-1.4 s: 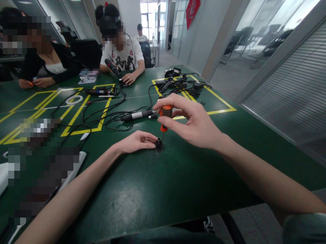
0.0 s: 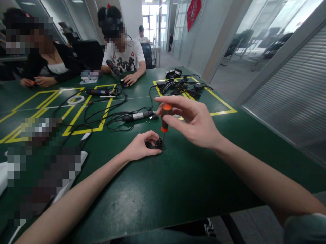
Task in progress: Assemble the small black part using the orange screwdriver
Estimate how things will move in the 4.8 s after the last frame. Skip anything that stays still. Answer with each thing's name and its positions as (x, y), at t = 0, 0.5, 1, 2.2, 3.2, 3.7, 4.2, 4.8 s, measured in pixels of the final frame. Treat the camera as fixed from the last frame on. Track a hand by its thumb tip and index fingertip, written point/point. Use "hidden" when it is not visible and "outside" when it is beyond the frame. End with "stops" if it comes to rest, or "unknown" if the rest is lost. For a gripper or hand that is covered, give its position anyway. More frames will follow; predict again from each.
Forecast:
orange and black screwdriver: (166, 119) (166, 120) (167, 121) (170, 113) (169, 116) (171, 116) (172, 116) (168, 114)
right hand: (162, 119)/(151, 106) (166, 114)/(155, 110) (160, 120)/(156, 111) (164, 121)/(160, 108) (165, 132)/(162, 126) (165, 132)/(161, 127) (164, 131)/(160, 128) (164, 133)/(161, 132)

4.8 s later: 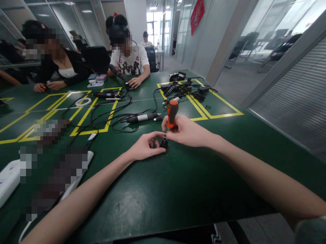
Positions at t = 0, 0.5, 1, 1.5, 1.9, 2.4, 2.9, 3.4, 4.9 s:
orange and black screwdriver: (172, 116) (174, 118) (181, 121) (177, 118) (173, 117) (172, 114) (172, 114) (170, 113) (166, 116)
right hand: (168, 135)/(165, 133) (167, 134)/(162, 131) (165, 133)/(164, 133) (165, 133)/(163, 131) (166, 134)/(162, 129) (167, 134)/(162, 129) (164, 132)/(161, 126) (165, 133)/(160, 130) (166, 134)/(162, 133)

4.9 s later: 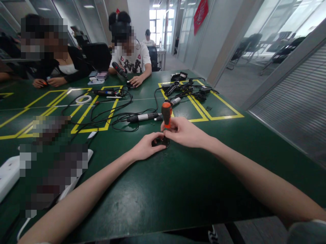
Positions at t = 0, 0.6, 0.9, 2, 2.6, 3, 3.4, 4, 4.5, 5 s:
orange and black screwdriver: (167, 117) (172, 116) (180, 121) (169, 126) (171, 124) (174, 126) (173, 123) (169, 122) stops
left hand: (166, 147)/(166, 140) (166, 148)/(166, 141) (166, 148)/(166, 140) (166, 150)/(166, 142) (166, 151)/(165, 144) (166, 150)/(167, 143) (165, 149)/(165, 142) (161, 147)/(164, 144) stops

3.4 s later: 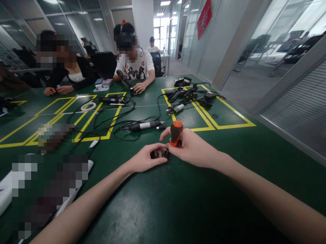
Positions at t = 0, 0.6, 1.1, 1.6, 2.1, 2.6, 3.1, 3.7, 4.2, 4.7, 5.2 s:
orange and black screwdriver: (176, 134) (172, 132) (169, 134) (171, 135) (170, 132) (177, 134) (176, 131) (175, 130) (177, 133) stops
left hand: (168, 161)/(168, 152) (164, 158)/(167, 154) (165, 161)/(164, 157) (167, 161)/(165, 156) (166, 161)/(165, 156) (167, 160)/(165, 156) (167, 160)/(164, 157) (166, 166)/(164, 154) stops

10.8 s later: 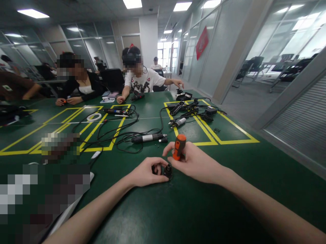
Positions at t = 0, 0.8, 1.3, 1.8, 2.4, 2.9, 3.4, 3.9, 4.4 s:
orange and black screwdriver: (179, 148) (182, 147) (183, 150) (176, 144) (177, 145) (176, 145) (186, 151) (181, 151) (178, 147)
left hand: (169, 180)/(166, 172) (169, 180)/(167, 172) (169, 180)/(165, 173) (169, 180)/(166, 172) (170, 179)/(168, 171) (172, 179)/(169, 171) (170, 178)/(168, 171) (171, 179)/(171, 165) (169, 179)/(171, 163)
right hand: (169, 160)/(166, 159) (169, 160)/(164, 154) (168, 161)/(164, 155) (170, 159)/(163, 155) (169, 160)/(164, 159) (169, 160)/(164, 159) (168, 160)/(167, 160) (169, 163)/(165, 158) (176, 163)/(171, 160)

